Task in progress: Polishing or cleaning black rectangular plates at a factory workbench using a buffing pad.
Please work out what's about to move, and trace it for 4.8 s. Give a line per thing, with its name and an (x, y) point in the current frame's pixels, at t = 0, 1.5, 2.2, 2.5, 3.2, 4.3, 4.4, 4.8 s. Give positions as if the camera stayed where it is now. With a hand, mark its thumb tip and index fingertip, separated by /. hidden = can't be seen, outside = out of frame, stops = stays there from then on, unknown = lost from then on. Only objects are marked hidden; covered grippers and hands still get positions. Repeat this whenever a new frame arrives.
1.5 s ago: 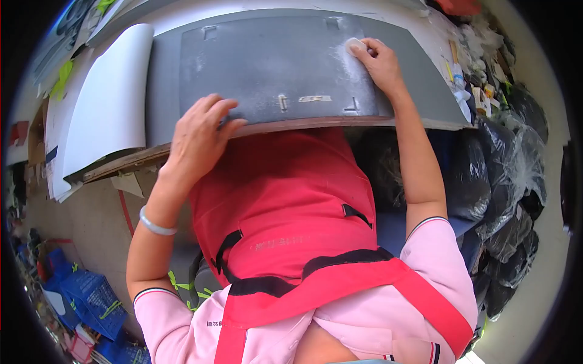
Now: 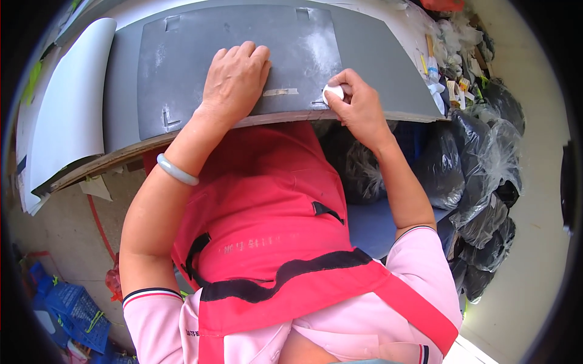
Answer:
small round white pad: (332, 94) (314, 12) (179, 11) (177, 18) (179, 40) (179, 115) (185, 104) (335, 35)
left hand: (266, 62)/(261, 60) (268, 66)/(271, 47) (274, 67)/(271, 45) (277, 67)/(274, 47) (280, 69)/(274, 49) (277, 65)/(276, 45) (278, 64)/(276, 42) (274, 63)/(272, 46)
right hand: (327, 94)/(331, 86) (312, 6)/(315, 3) (176, 12)/(181, 9) (177, 16)/(184, 12) (174, 36)/(180, 34) (184, 112)/(191, 101) (192, 96)/(198, 88) (330, 36)/(335, 37)

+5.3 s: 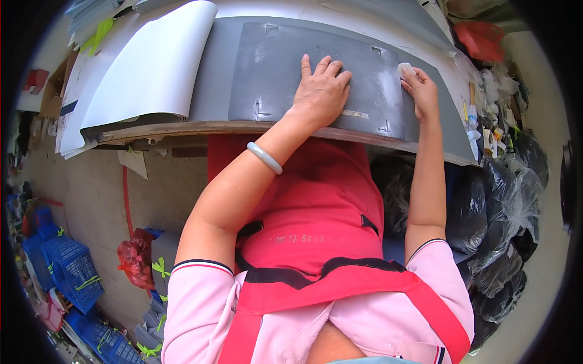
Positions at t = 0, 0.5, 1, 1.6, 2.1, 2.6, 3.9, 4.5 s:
dark rectangular template plate: (317, 76) (311, 70) (349, 55) (345, 55) (345, 57) (385, 58) (355, 66) (327, 76)
small round white pad: (405, 70) (428, 76) (412, 72) (408, 72) (407, 72) (442, 80) (430, 94) (397, 76)
long gray sheet with white backing: (216, 71) (225, 75) (234, 79) (233, 78) (234, 78) (254, 67) (158, 72) (154, 66)
left hand: (346, 89)/(347, 74) (368, 189)/(379, 182) (321, 124)/(321, 112) (319, 120)/(317, 113) (301, 118)/(321, 112) (379, 132)/(388, 124) (80, 126)/(80, 128) (210, 84)/(211, 77)
right hand: (403, 69)/(401, 69) (426, 81)/(422, 72) (410, 73)/(406, 71) (408, 74)/(404, 72) (407, 74)/(403, 72) (442, 81)/(436, 78) (428, 94)/(421, 88) (393, 74)/(393, 76)

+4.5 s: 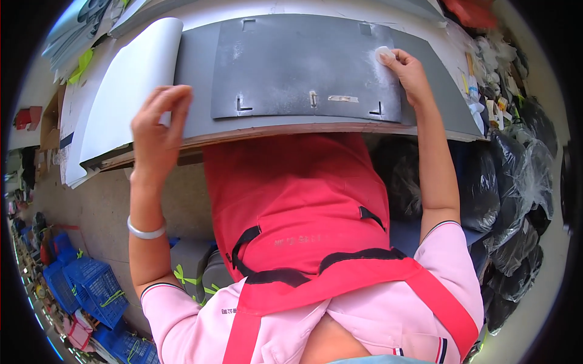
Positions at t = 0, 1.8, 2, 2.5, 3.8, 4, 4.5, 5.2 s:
dark rectangular template plate: (310, 66) (304, 73) (303, 68) (296, 70) stops
small round white pad: (384, 56) (379, 57) (380, 57) (386, 92) (377, 52) (369, 33) (368, 27) (279, 21)
left hand: (186, 101)/(186, 93) (283, 112)/(278, 102) (333, 89)/(326, 86) (334, 80)/(336, 67) stops
right hand: (380, 54)/(380, 56) (375, 58)/(378, 57) (376, 59)/(379, 59) (384, 93)/(382, 95) (376, 52)/(377, 52) (367, 33)/(371, 34) (365, 27)/(368, 25) (276, 20)/(278, 16)

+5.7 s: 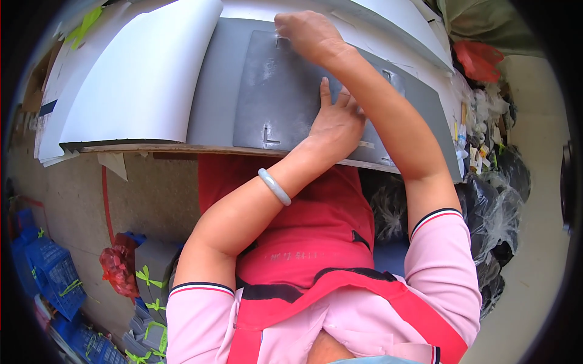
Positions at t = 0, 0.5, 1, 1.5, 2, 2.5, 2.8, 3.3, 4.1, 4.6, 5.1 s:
dark rectangular template plate: (314, 96) (314, 96) (314, 96) (314, 96) (314, 96) (317, 90) (325, 87) (343, 67) (348, 79) (353, 82) (328, 90)
small round white pad: (278, 35) (281, 39) (273, 129) (274, 128) (324, 98) (412, 97) (407, 100) (427, 98) (446, 128) (440, 120) (405, 107)
long gray sheet with white backing: (219, 86) (219, 86) (219, 86) (219, 86) (219, 86) (219, 86) (219, 86) (231, 99) (208, 108) (139, 63) (129, 68)
left hand: (362, 120)/(364, 97) (359, 122)/(363, 99) (362, 120)/(363, 102) (361, 118)/(363, 101) (363, 118)/(367, 96) (358, 116)/(360, 100) (379, 173)/(393, 164) (323, 149)/(325, 139) (384, 77)/(383, 67) (52, 90)/(48, 91) (51, 124)/(35, 132)
right hand: (281, 31)/(282, 26) (279, 33)/(285, 32) (271, 116)/(274, 115) (272, 129)/(273, 120) (328, 105)/(326, 97) (411, 95)/(409, 95) (408, 101)/(404, 98) (427, 98)/(420, 93) (443, 128)/(440, 117) (444, 123)/(433, 111) (409, 105)/(404, 104)

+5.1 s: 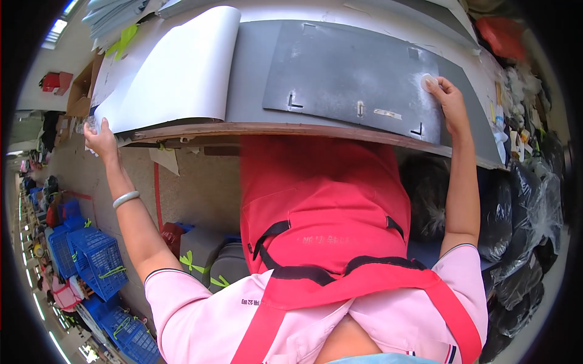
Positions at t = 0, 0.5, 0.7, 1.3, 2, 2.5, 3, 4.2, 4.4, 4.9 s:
dark rectangular template plate: (357, 77) (355, 77) (357, 79) (364, 76) (355, 75) (353, 78) (351, 83) (347, 81) stops
small round white pad: (429, 83) (432, 86) (434, 84) (439, 85) (426, 75) (422, 75) (422, 77) (424, 77) (427, 77) (414, 128)
long gray sheet with white backing: (173, 73) (184, 74) (188, 77) (196, 76) (184, 72) stops
left hand: (103, 118)/(87, 125) (144, 80)/(137, 71) (99, 130)/(97, 133) (118, 134)/(104, 133) (264, 108)/(265, 97) (296, 123)/(294, 112) (295, 122)/(290, 115) (370, 98)/(364, 94) (379, 90)/(372, 87) (373, 84)/(377, 70)
right hand: (431, 80)/(428, 81) (431, 85)/(429, 86) (433, 84)/(431, 86) (436, 84)/(435, 85) (423, 74)/(426, 79) (420, 75)/(421, 77) (420, 78)/(421, 79) (419, 77)/(422, 80) (426, 75)/(427, 77) (413, 130)/(414, 126)

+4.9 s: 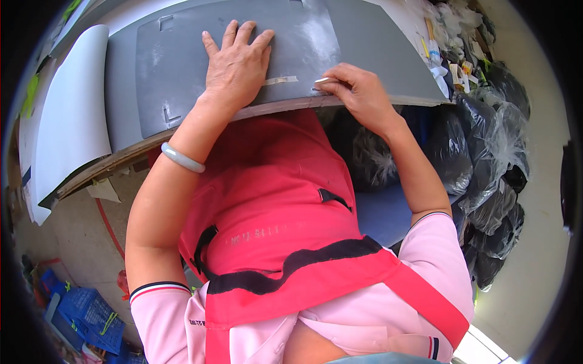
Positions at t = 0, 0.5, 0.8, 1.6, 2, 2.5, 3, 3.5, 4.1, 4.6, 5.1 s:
small round white pad: (324, 83) (334, 81) (329, 31) outside outside (174, 12) (175, 10) (179, 28) (171, 90) (174, 102) (177, 116)
left hand: (264, 47)/(267, 30) (265, 47)/(269, 30) (266, 50)/(269, 33) (268, 52)/(269, 35) (269, 51)/(270, 34) (274, 55)/(269, 28) (276, 53)/(271, 32) (276, 51)/(272, 33) (284, 48)/(281, 23) (283, 50)/(276, 27) (283, 59)/(275, 30)
right hand: (324, 86)/(325, 80) (330, 81)/(331, 75) (324, 32)/(326, 30) outside outside (169, 12)/(173, 10) (169, 8)/(175, 6) (172, 32)/(177, 27) (164, 97)/(164, 89) (178, 99)/(174, 94) (184, 95)/(179, 110)

